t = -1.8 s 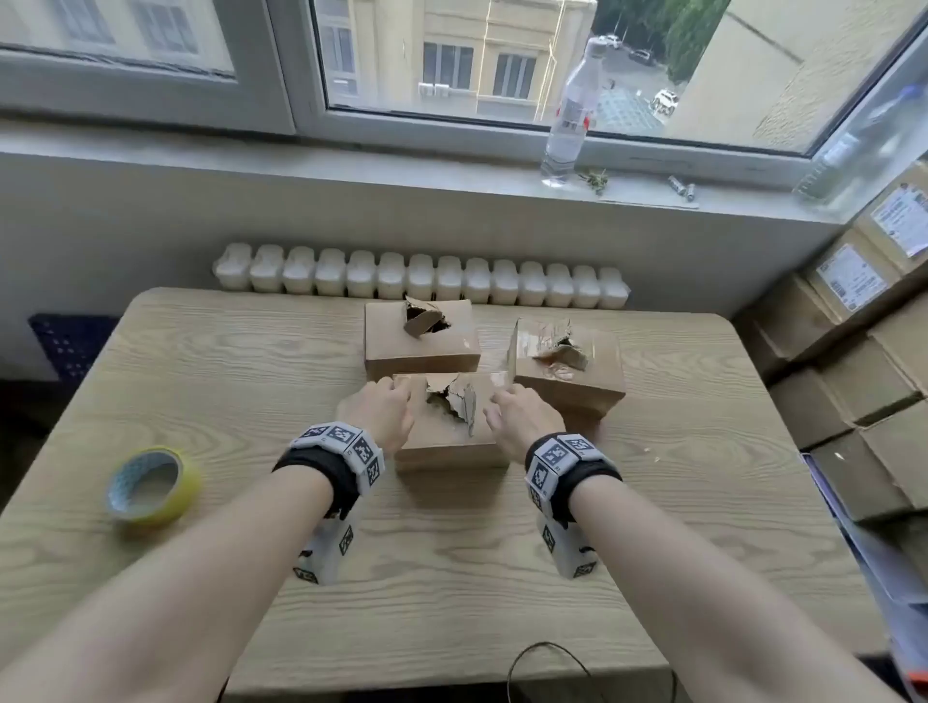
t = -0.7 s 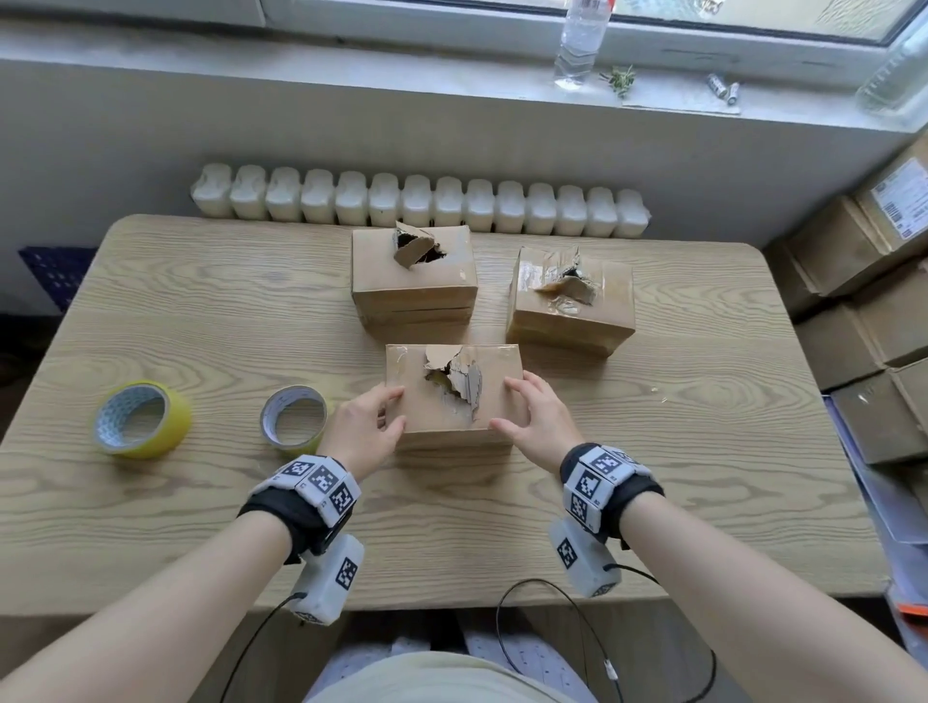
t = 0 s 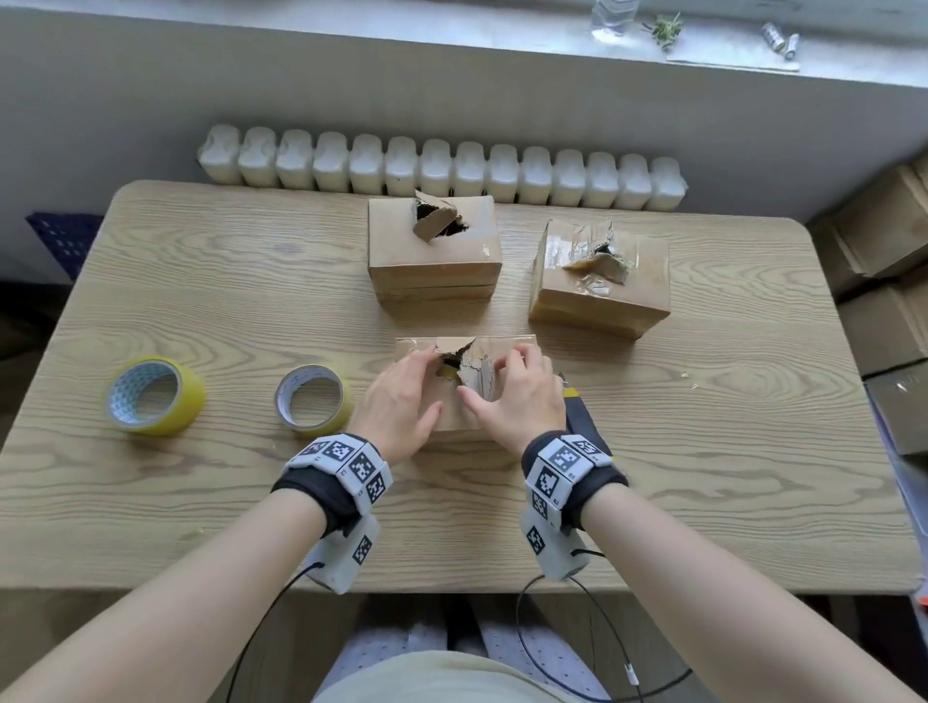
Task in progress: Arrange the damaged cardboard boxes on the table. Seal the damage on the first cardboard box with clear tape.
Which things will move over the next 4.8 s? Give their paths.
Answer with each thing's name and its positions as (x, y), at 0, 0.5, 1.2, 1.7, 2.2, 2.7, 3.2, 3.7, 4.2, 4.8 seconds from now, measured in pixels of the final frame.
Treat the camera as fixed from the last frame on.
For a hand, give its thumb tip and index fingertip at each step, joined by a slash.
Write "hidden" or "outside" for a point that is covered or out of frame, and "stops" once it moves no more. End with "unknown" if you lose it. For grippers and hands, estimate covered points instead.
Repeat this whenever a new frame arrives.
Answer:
yellowish clear tape roll with white core: (315, 399) (315, 399) (315, 399) (315, 399) (315, 399) (315, 399) (315, 399) (315, 399) (305, 393) (332, 377)
left hand: (439, 401)/(435, 353) (438, 384)/(440, 354) (430, 399)/(441, 372) (428, 402)/(441, 367) (434, 419)/(449, 385) (433, 432)/(447, 385) (432, 435)/(437, 387) (430, 436)/(426, 365) (352, 411)/(352, 388) (315, 409)/(325, 402)
right hand: (460, 385)/(497, 366) (487, 380)/(500, 372) (475, 393)/(485, 372) (469, 413)/(474, 382) (461, 439)/(454, 378) (466, 441)/(453, 372) (453, 440)/(438, 354) (458, 429)/(457, 362) (465, 427)/(458, 395) (468, 415)/(452, 375)

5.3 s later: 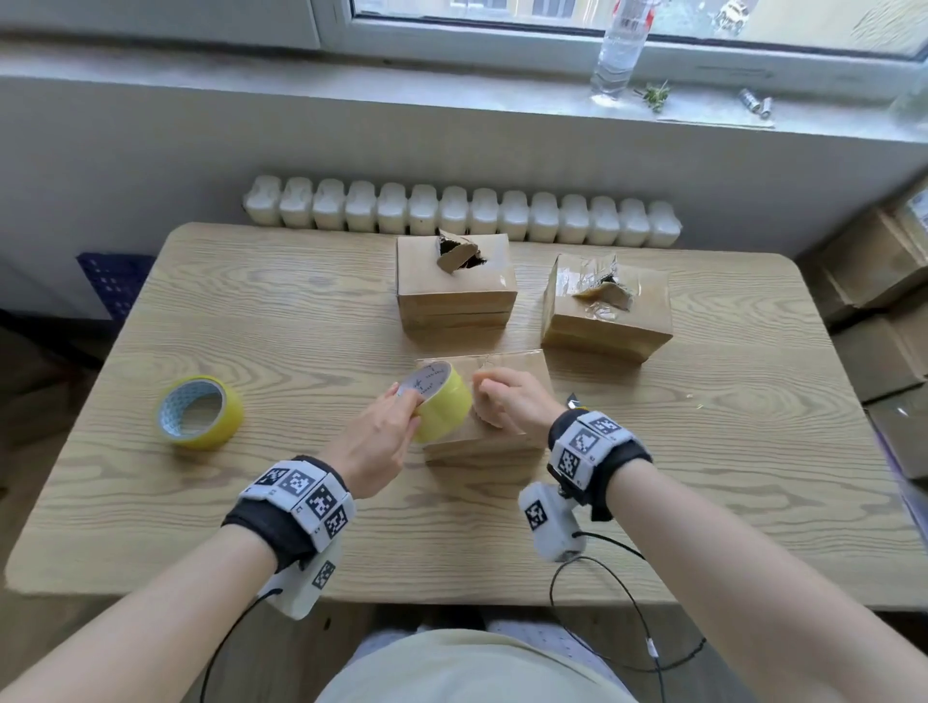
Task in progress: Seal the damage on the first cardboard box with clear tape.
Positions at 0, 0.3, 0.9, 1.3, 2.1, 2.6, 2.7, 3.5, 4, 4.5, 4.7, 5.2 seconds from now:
yellowish clear tape roll with white core: (435, 401) (434, 402) (419, 385) (342, 379) (367, 431) (380, 449) stops
left hand: (416, 416)/(421, 406) (412, 419)/(415, 421) (418, 377)/(403, 386) (356, 359)/(339, 380) (393, 446)/(403, 404) (427, 363)/(429, 356) (467, 362)/(469, 347) (447, 366)/(448, 379) (442, 367)/(447, 384) (442, 362)/(446, 381) (441, 362)/(444, 385) (443, 370)/(425, 397)
right hand: (485, 385)/(471, 378) (473, 388)/(472, 386) (497, 355)/(501, 366) (534, 359)/(537, 364) (505, 355)/(516, 354) (488, 350)/(498, 349) (486, 346)/(495, 344) (501, 356)/(513, 367) (501, 359)/(511, 369) (483, 383)/(480, 355) (474, 405)/(474, 360) (471, 414)/(474, 361)

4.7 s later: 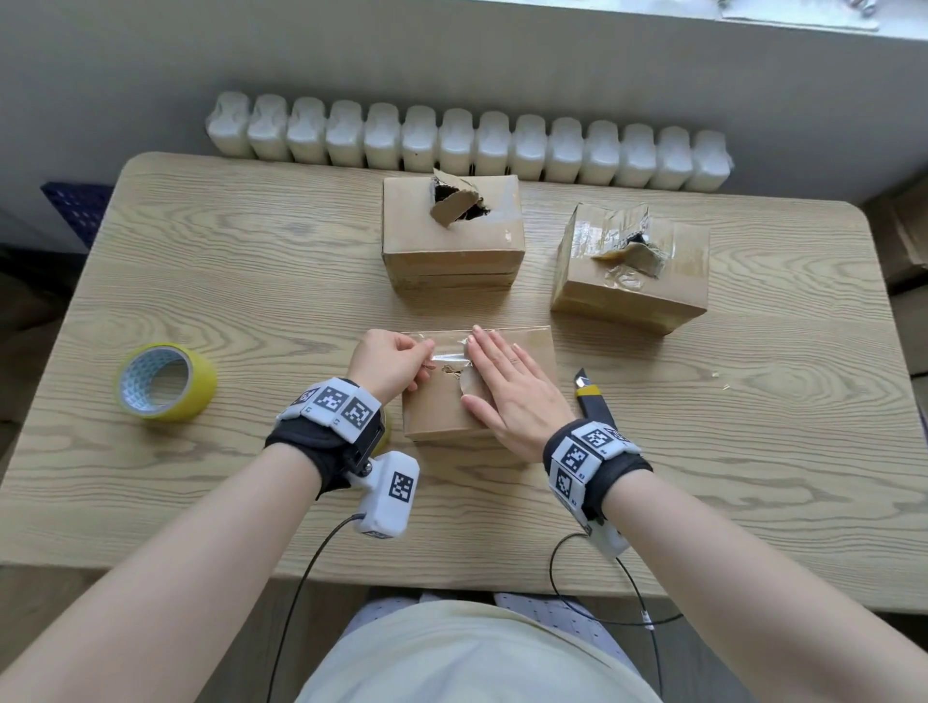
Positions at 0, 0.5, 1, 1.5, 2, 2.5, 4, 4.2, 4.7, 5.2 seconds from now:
yellowish clear tape roll with white core: (370, 433) (370, 433) (370, 433) (370, 433) (340, 410) (336, 352) (437, 325) stops
left hand: (431, 338)/(433, 366) (433, 347)/(412, 378) (418, 344)/(405, 384) (373, 377)/(374, 408) (346, 433)/(349, 427) (330, 376)/(340, 363) (455, 375)/(423, 279) (444, 377)/(436, 282) (437, 377)/(444, 285) (429, 377)/(435, 292)
right hand: (466, 393)/(469, 336) (462, 402)/(470, 337) (439, 413)/(458, 343) (401, 415)/(401, 355) (408, 406)/(413, 344) (356, 347)/(354, 298) (439, 330)/(432, 318) (441, 314)/(441, 310) (451, 329)/(438, 305) (449, 334)/(436, 308)

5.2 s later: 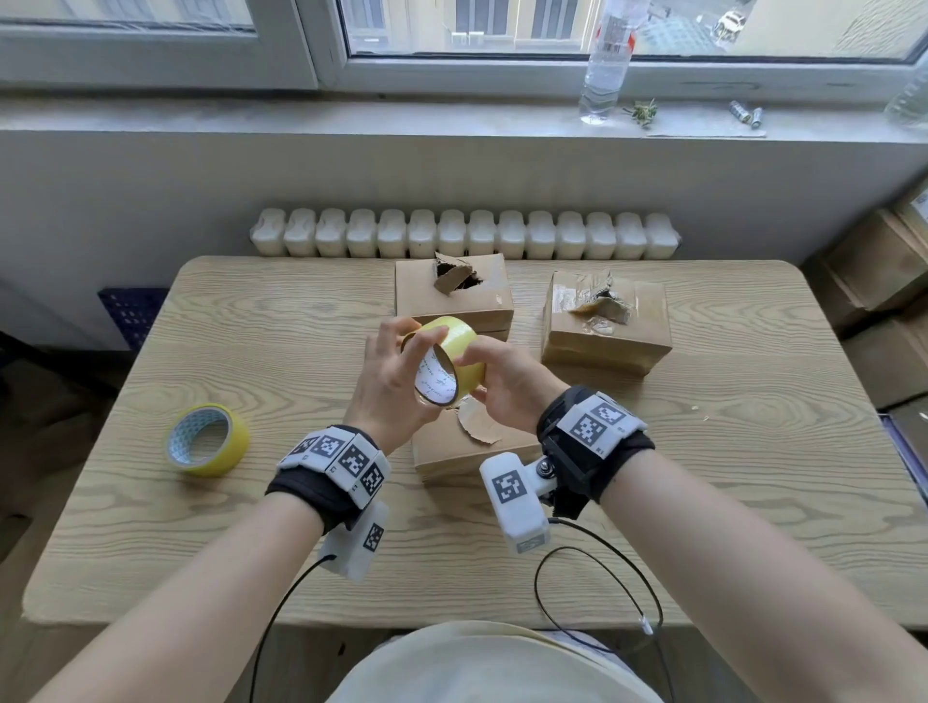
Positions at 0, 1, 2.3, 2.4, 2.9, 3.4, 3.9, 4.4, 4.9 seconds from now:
yellowish clear tape roll with white core: (447, 361) (449, 369) (443, 385) (440, 389) (434, 410) (430, 419) (428, 417) (428, 419) (436, 419)
left hand: (439, 408)/(442, 332) (441, 418)/(441, 343) (442, 428)/(427, 332) (441, 431)/(432, 336) (442, 442)/(438, 359) (440, 440)/(440, 363) (441, 413)/(440, 358) (449, 396)/(452, 374) (447, 427)/(428, 439)
right hand: (455, 365)/(443, 347) (463, 387)/(447, 363) (458, 387)/(450, 340) (457, 377)/(445, 357) (459, 368)/(458, 375) (436, 385)/(445, 377) (458, 372)/(451, 353) (442, 367)/(448, 374) (463, 378)/(474, 380)

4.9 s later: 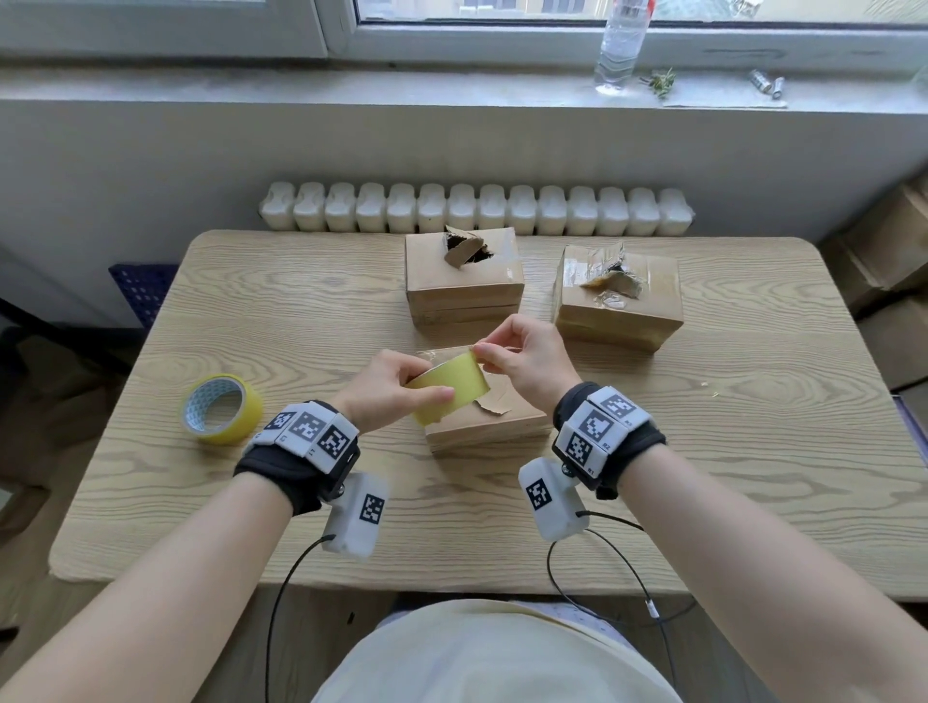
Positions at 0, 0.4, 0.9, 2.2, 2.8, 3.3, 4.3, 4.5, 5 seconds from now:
yellowish clear tape roll with white core: (448, 386) (443, 391) (450, 384) (395, 415) (396, 382) (427, 338) (428, 304) stops
left hand: (459, 393)/(440, 406) (450, 393)/(455, 365) (454, 386)/(467, 355) (434, 388)/(440, 377) (427, 367)/(412, 369) (452, 325)/(447, 325) (428, 362)/(435, 357) (430, 362)/(437, 359) (469, 382)/(468, 346)
right hand: (474, 347)/(485, 349) (469, 358)/(474, 339) (482, 360)/(504, 356) (505, 373)/(531, 351) (509, 387)/(538, 369) (501, 400)/(532, 400) (502, 414)/(533, 421) (502, 410)/(531, 431) (532, 414)/(575, 431)

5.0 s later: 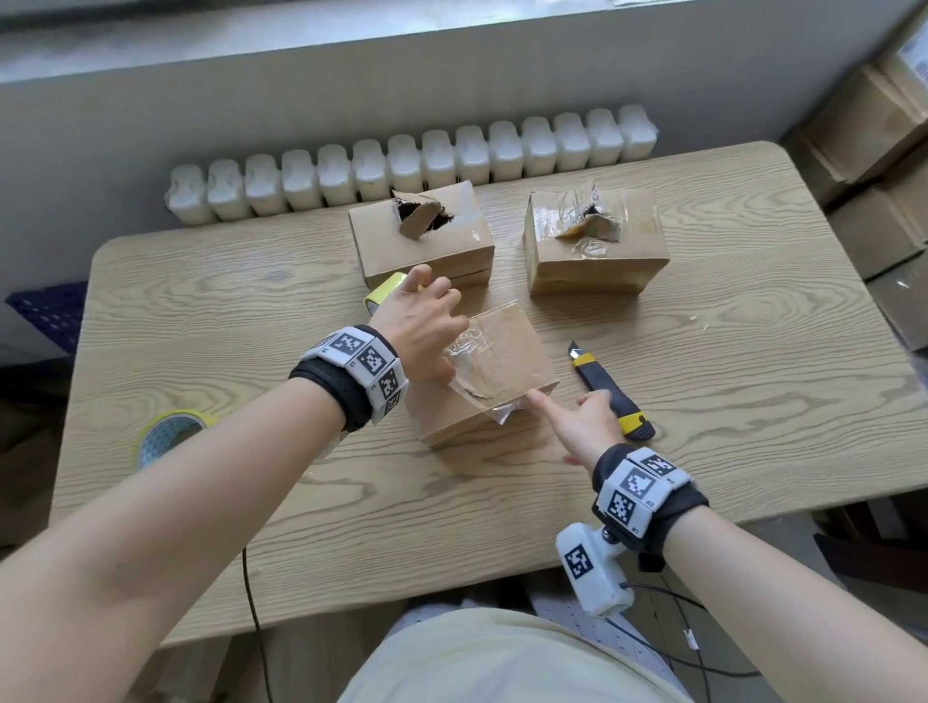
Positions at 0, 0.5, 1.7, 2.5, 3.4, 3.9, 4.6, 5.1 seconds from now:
yellowish clear tape roll with white core: (392, 297) (408, 296) (415, 328) (402, 338) (408, 343) (402, 351) hidden hidden
black and yellow utility knife: (610, 393) (605, 385) (611, 383) (611, 383) (603, 381) (603, 351) (442, 415) (436, 412)
left hand: (457, 372)/(448, 331) (442, 359)/(456, 325) (380, 334)/(424, 288) (429, 331)/(426, 317) (438, 333)/(435, 335) (428, 335)/(419, 340) stops
right hand: (530, 392)/(576, 398) (589, 369)/(584, 367) (504, 390)/(506, 385) (457, 428)/(435, 372) (574, 394)/(603, 369) (582, 346)/(599, 333) (436, 383)/(436, 393) (432, 377)/(431, 390)

